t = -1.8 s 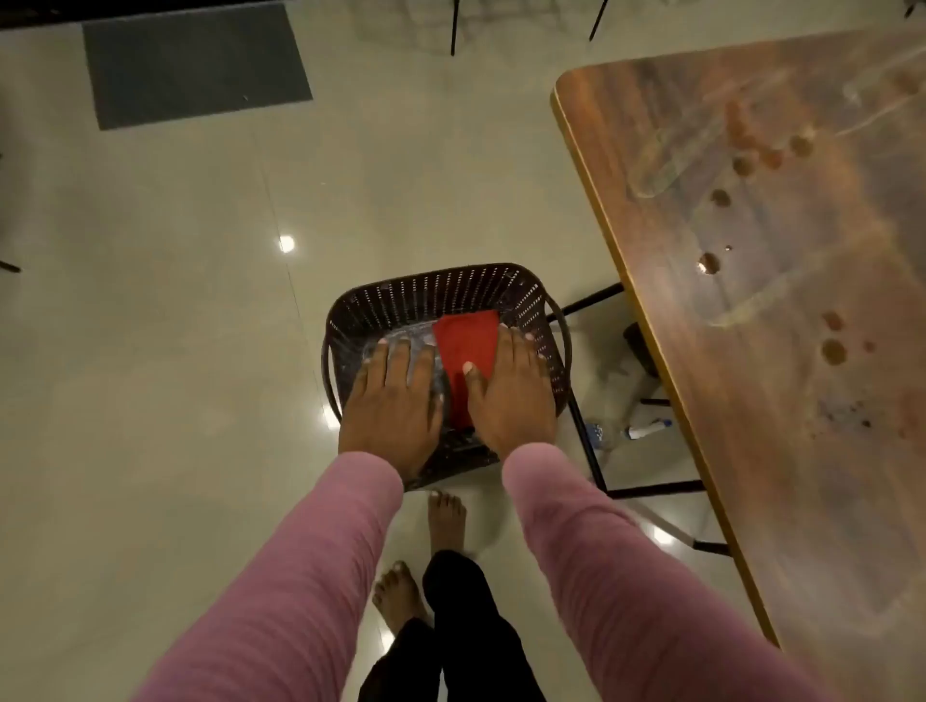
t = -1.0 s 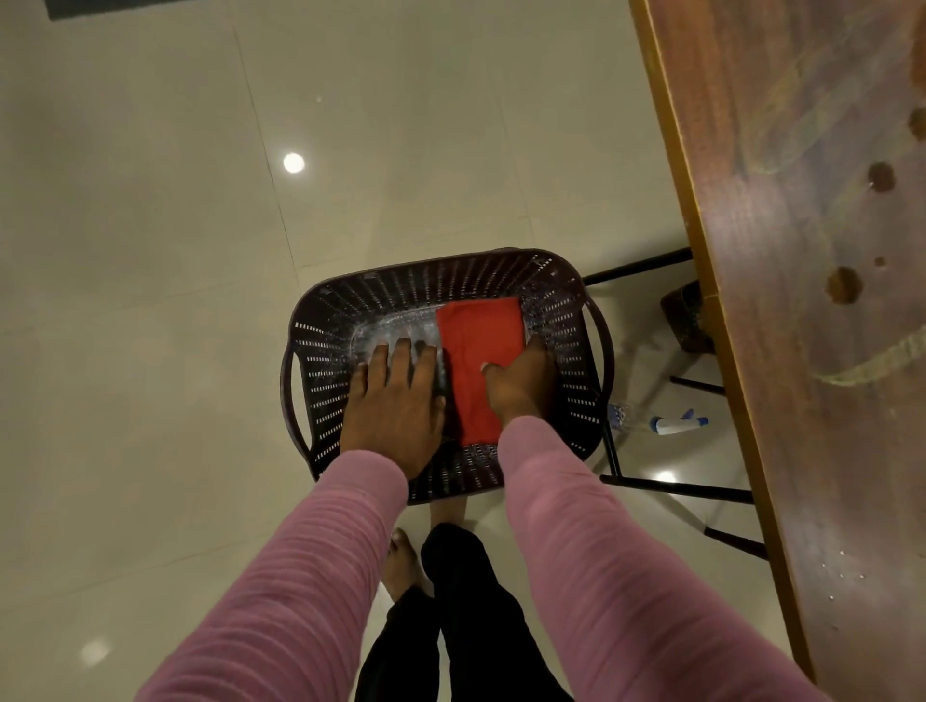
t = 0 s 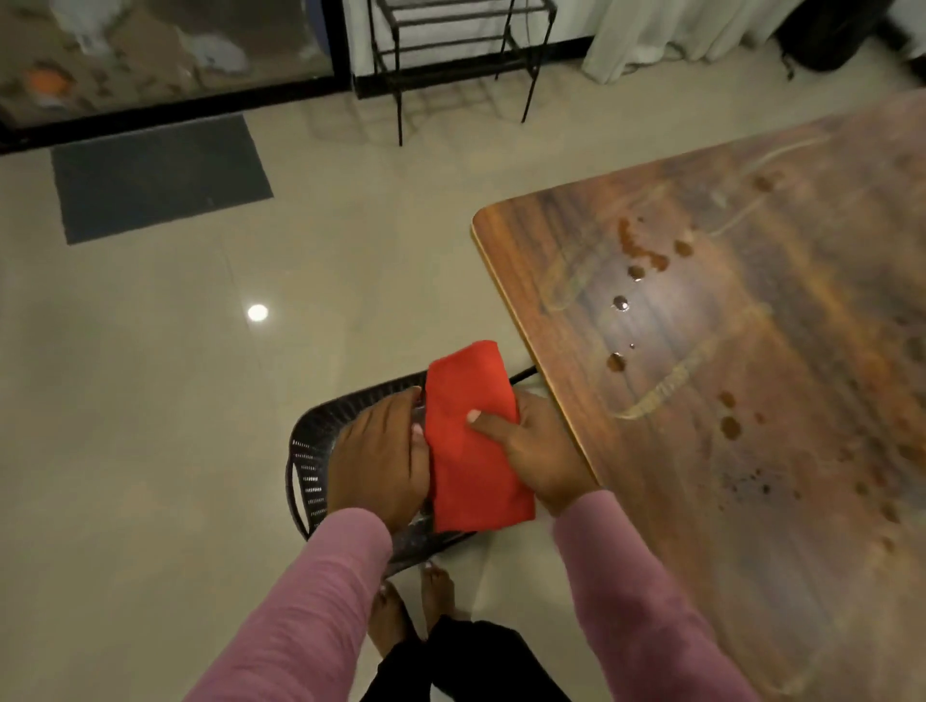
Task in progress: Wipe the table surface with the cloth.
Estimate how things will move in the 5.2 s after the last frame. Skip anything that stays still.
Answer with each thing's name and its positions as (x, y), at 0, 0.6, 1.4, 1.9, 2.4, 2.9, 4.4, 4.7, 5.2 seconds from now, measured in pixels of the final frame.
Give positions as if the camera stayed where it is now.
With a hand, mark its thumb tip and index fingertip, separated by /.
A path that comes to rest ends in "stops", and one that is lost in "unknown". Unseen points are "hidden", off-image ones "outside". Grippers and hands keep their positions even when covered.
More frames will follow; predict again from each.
red cloth: (475, 437) (697, 256) (562, 238) (572, 216) (567, 196) (559, 217) (625, 297) (577, 346) (589, 366)
left hand: (415, 426)/(413, 395) (491, 277)/(483, 251) (473, 262)/(476, 232) (462, 262)/(475, 230) (454, 280)/(467, 236) (432, 278)/(438, 243) (526, 223)/(516, 203) stops
right hand: (471, 413)/(467, 402) (697, 250)/(701, 248) (534, 258)/(539, 227) (549, 231)/(551, 209) (544, 213)/(545, 198) (544, 234)/(537, 213) (603, 317)/(603, 287) (570, 369)/(558, 345) (581, 386)/(569, 364)

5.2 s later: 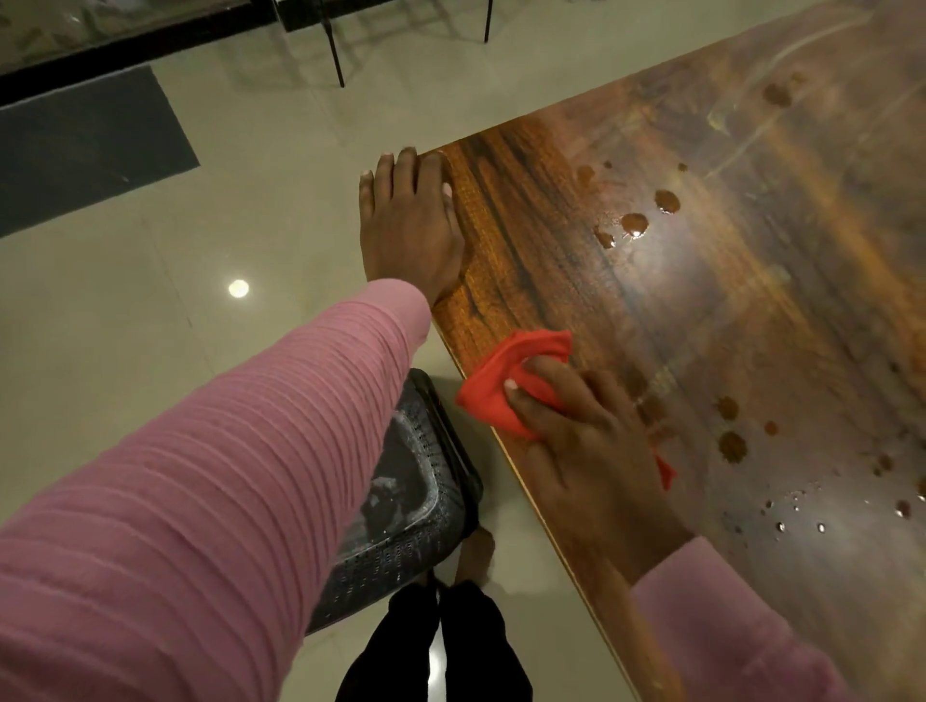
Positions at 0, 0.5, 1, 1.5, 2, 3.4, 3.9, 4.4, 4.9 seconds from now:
red cloth: (535, 388) (543, 430) (537, 480) (569, 503) (630, 506) (745, 593) (739, 689) outside outside
left hand: (437, 187)/(429, 156) (445, 187)/(440, 150) (503, 274)/(509, 233) (502, 271)/(504, 232) (510, 283)/(510, 245) (571, 423)/(583, 375) (642, 512)/(635, 442) (646, 524)/(618, 462) (652, 523)/(620, 463)
right hand: (521, 422)/(510, 385) (530, 467)/(520, 420) (534, 523)/(508, 469) (570, 545)/(544, 491) (621, 539)/(599, 488) (740, 637)/(712, 573) outside/(718, 664) outside outside

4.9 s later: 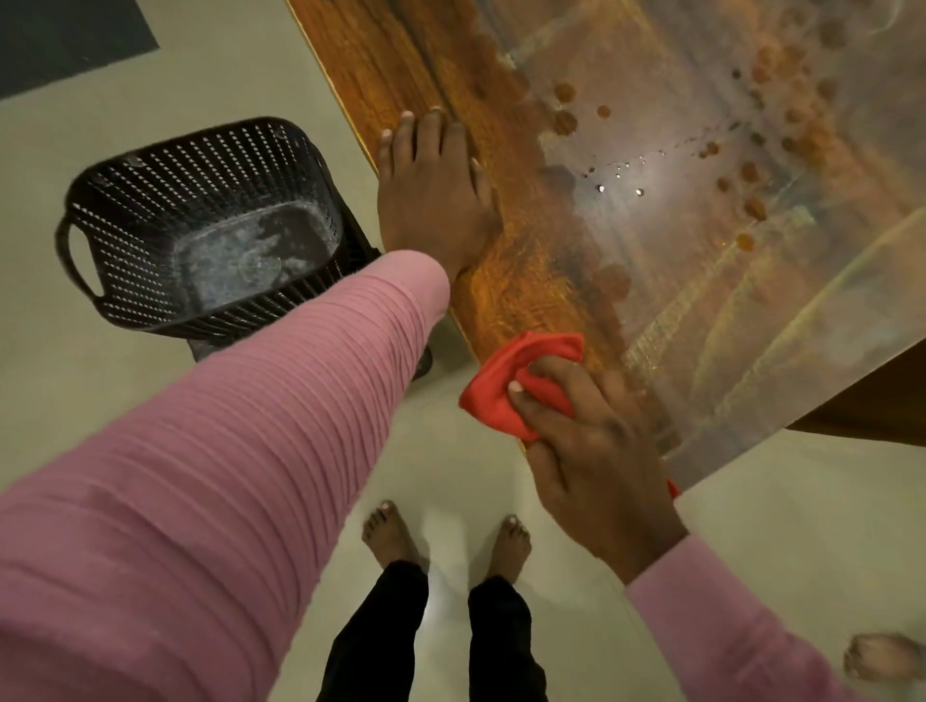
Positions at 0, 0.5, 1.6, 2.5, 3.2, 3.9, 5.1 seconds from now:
red cloth: (538, 391) (562, 454) (695, 438) (780, 284) (692, 271) (665, 277) (654, 155)
left hand: (473, 164)/(455, 128) (468, 161)/(454, 128) (528, 216)/(507, 184) (532, 213)/(506, 186) (528, 221)/(502, 188) (505, 181)/(490, 155) (483, 160)/(467, 127)
right hand: (539, 425)/(516, 385) (566, 494)/(536, 451) (699, 473)/(670, 428) (761, 309)/(735, 277) (669, 307)/(657, 270) (656, 312)/(658, 268) (650, 167)/(641, 145)

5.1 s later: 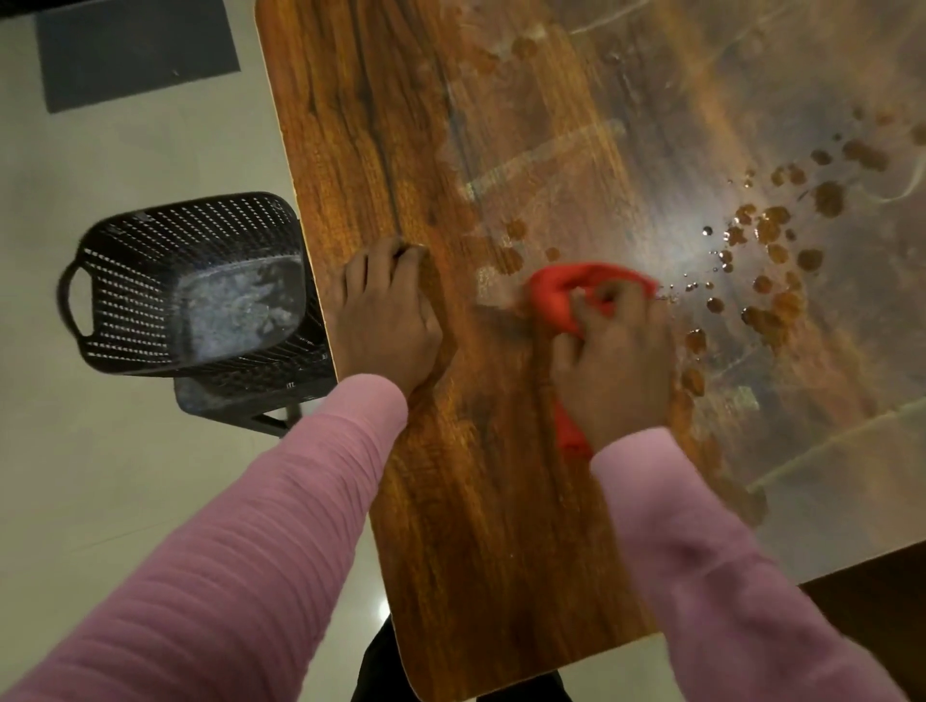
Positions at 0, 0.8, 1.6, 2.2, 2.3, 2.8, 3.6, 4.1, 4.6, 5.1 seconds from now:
red cloth: (590, 313) (598, 224) (592, 180) (581, 151) (589, 130) (601, 91) (451, 80) (496, 27) outside outside
left hand: (415, 292)/(413, 253) (410, 301)/(409, 253) (417, 187)/(410, 154) (402, 184)/(396, 145) (401, 188)/(394, 142) (403, 181)/(385, 127) (406, 180)/(401, 164) (372, 83)/(361, 62) stops
right hand: (579, 327)/(584, 296) (568, 242)/(570, 222) (570, 198)/(583, 174) (552, 179)/(560, 151) (566, 149)/(577, 128) (582, 108)/(590, 96) (446, 91)/(445, 75) (487, 31)/(488, 26) outside outside

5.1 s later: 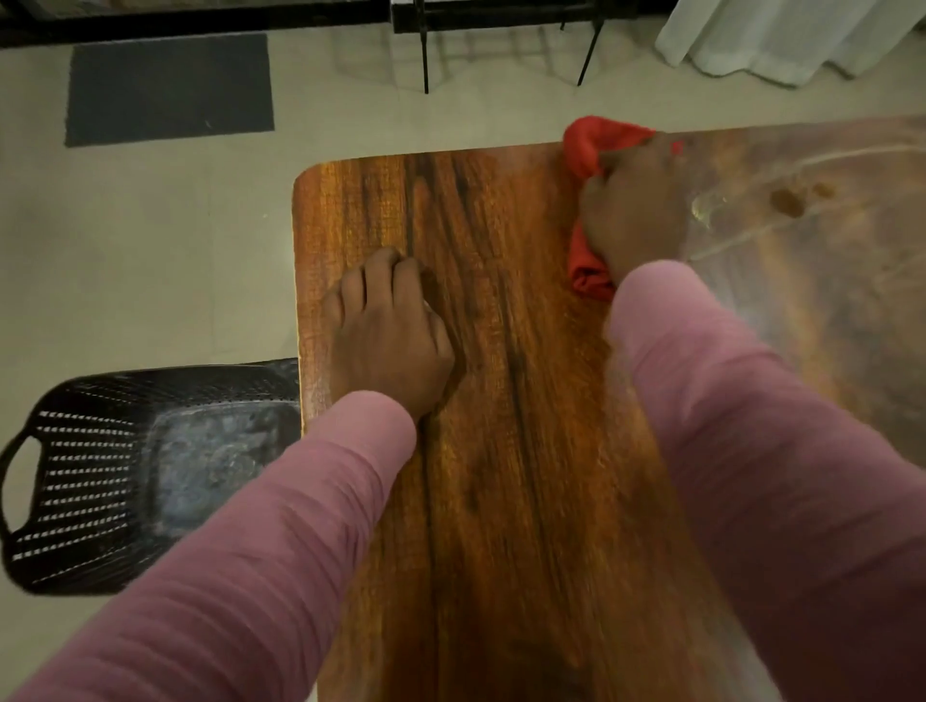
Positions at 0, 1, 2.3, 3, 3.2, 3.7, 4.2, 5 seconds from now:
red cloth: (608, 171) (522, 181) (667, 210) (787, 266) (752, 281) (773, 325) (843, 374) (745, 511)
left hand: (421, 307)/(410, 274) (423, 308)/(410, 275) (568, 293)/(546, 259) (563, 291)/(543, 257) (563, 292)/(544, 257) (601, 361)/(592, 316) (641, 436)/(626, 378) (640, 433)/(627, 374)
right hand: (598, 176)/(591, 169) (519, 188)/(502, 167) (664, 220)/(648, 188) (775, 272)/(765, 234) (735, 293)/(725, 254) (754, 341)/(745, 299) (830, 389)/(821, 345) (730, 545)/(713, 491)

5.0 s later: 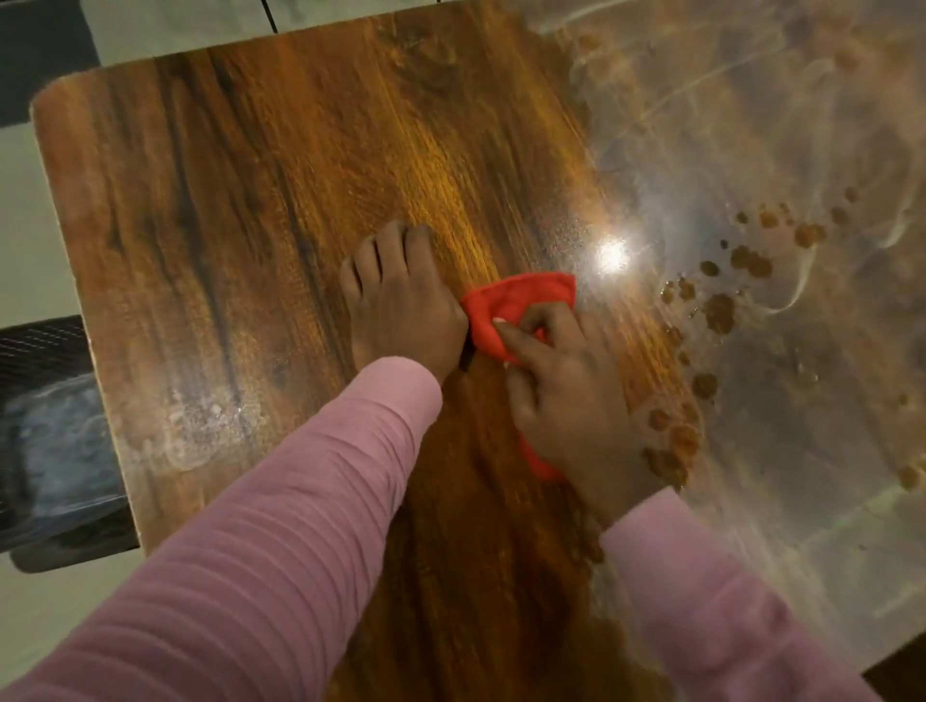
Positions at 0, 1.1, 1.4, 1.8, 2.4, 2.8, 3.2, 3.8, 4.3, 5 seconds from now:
red cloth: (527, 330) (590, 420) (686, 392) (575, 542) (603, 566) (620, 594) (695, 599) (773, 675) (796, 649) (801, 586)
left hand: (431, 284)/(417, 237) (456, 365)/(445, 320) (460, 375)/(453, 325) (473, 511)/(467, 441) (481, 508)/(470, 450) (476, 507)/(468, 449) (475, 504)/(471, 449) (474, 503)/(470, 450) (478, 508)/(479, 456) (624, 559)/(618, 507)
right hand: (517, 362)/(502, 321) (583, 456)/(567, 412) (678, 414)/(670, 370) (579, 585)/(556, 528) (607, 611)/(585, 550) (611, 642)/(591, 579) (673, 641)/(655, 583) outside/(746, 651) (782, 691)/(764, 636) (800, 630)/(779, 575)

